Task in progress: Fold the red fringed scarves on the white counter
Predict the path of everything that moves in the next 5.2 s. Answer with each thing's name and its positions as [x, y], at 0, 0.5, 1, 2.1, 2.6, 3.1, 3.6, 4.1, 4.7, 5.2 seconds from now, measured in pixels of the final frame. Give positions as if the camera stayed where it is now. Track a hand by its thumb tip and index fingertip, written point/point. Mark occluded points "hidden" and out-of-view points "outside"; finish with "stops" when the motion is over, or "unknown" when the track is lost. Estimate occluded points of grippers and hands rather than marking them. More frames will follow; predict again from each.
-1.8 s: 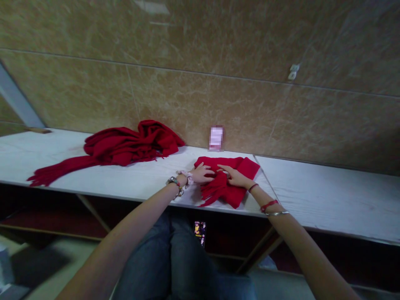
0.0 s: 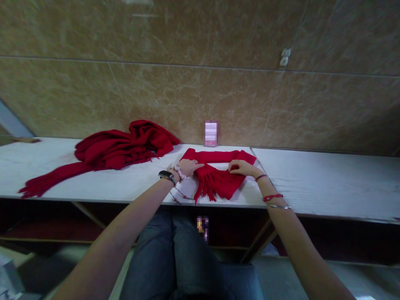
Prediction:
red fringed scarf: [220, 175] [226, 170] [222, 173] [225, 168] [223, 166] [225, 166] [230, 169] [227, 169] [206, 166] [206, 166]
left hand: [195, 171]/[205, 166] [186, 161]/[195, 157] [191, 178]/[208, 173] [224, 165]/[224, 162] [214, 164]/[214, 162] [219, 162]/[217, 159] [215, 167]/[214, 165] [205, 157]/[202, 154] [181, 160]/[178, 152] [183, 157]/[184, 148]
right hand: [230, 173]/[228, 172] [230, 176]/[229, 174] [234, 180]/[232, 178] [231, 158]/[231, 156] [237, 159]/[234, 157] [230, 172]/[229, 170] [260, 176]/[258, 175] [254, 178]/[247, 176] [230, 156]/[229, 153] [226, 153]/[227, 155]

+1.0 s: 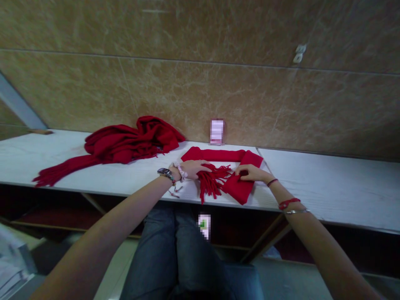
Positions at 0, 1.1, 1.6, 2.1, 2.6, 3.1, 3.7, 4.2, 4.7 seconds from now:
red fringed scarf: [226, 172] [229, 167] [228, 165] [229, 165] [235, 168] [232, 169] [211, 164] stops
left hand: [195, 176]/[212, 172] [229, 165]/[229, 161] [218, 163]/[219, 161] [224, 161]/[222, 158] [220, 166]/[218, 164] [210, 155]/[207, 152] [186, 157]/[183, 149] [187, 154]/[189, 145] [186, 150]/[189, 140]
right hand: [239, 180]/[237, 178] [237, 157]/[237, 156] [242, 158]/[240, 157] [235, 172]/[234, 169] [266, 178]/[264, 177] [259, 179]/[252, 177] [235, 155]/[234, 152] [231, 152]/[232, 154] [235, 147]/[233, 146]

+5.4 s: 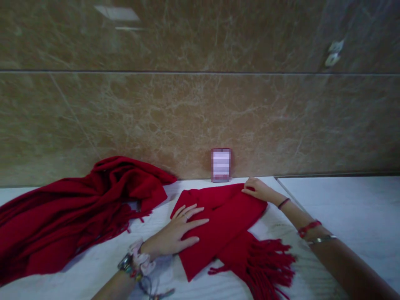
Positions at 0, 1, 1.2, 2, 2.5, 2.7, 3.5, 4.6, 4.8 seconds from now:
red fringed scarf: [224, 223] [225, 226] [227, 225] [231, 220] [236, 226] [239, 228] [236, 229] [231, 232] [236, 228]
left hand: [197, 239]/[209, 221] [202, 238]/[212, 224] [204, 245]/[214, 228] [214, 257]/[228, 243] [220, 267]/[233, 261] [222, 257]/[232, 254] [210, 248]/[213, 219] [211, 244]/[212, 217] [222, 282]/[232, 249]
right hand: [242, 190]/[244, 193] [245, 204]/[240, 205] [250, 240]/[245, 236] [257, 269]/[239, 270] [260, 246]/[247, 236] [260, 221]/[253, 204] [257, 251]/[243, 238] [259, 209]/[255, 199] [261, 204]/[260, 188]

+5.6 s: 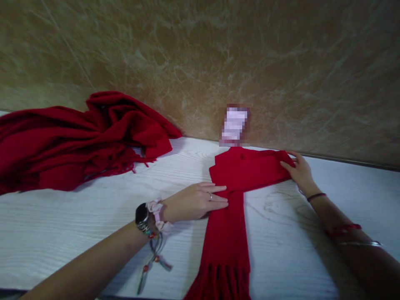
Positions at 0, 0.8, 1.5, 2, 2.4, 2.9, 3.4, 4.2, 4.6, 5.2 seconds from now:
red fringed scarf: [238, 179] [242, 178] [240, 178] [242, 179] [247, 177] [245, 178] [295, 184] [344, 172] [348, 174] [345, 178]
left hand: [216, 209]/[232, 212] [221, 169]/[225, 157] [222, 146]/[220, 146] [223, 153]/[223, 146] [236, 188]/[243, 172] [220, 172]/[218, 156] [273, 184]/[263, 167] [305, 175]/[309, 167] [300, 176]/[306, 168] [303, 179]/[318, 175]

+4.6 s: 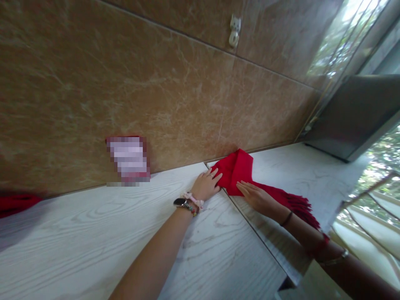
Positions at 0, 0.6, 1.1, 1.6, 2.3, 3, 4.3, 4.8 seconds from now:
red fringed scarf: [239, 174] [238, 178] [239, 175] [236, 174] [236, 181] [177, 200] stops
red fringed scarf: [16, 204] [16, 204] [16, 204] [16, 204] [16, 204] [16, 204] [16, 204] outside
left hand: [219, 186]/[222, 175] [221, 187]/[230, 178] [215, 180]/[223, 170] [219, 182]/[218, 172] [173, 197]/[178, 189] outside/[27, 257] outside outside
right hand: [244, 194]/[233, 187] [255, 204]/[243, 191] [245, 189]/[240, 177] [242, 184]/[237, 175] [235, 187]/[240, 176] [72, 234]/[68, 223] outside outside

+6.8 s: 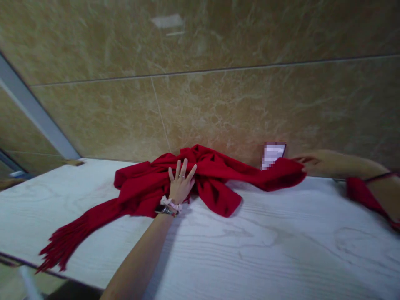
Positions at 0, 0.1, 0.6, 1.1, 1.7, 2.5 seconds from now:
red fringed scarf: hidden [253, 182] [244, 178] [292, 187] [299, 194] [326, 202]
left hand: [193, 178]/[197, 165] [191, 180]/[195, 166] [190, 177]/[182, 161] [187, 175]/[179, 161] [197, 181]/[198, 167] [195, 179]/[196, 166]

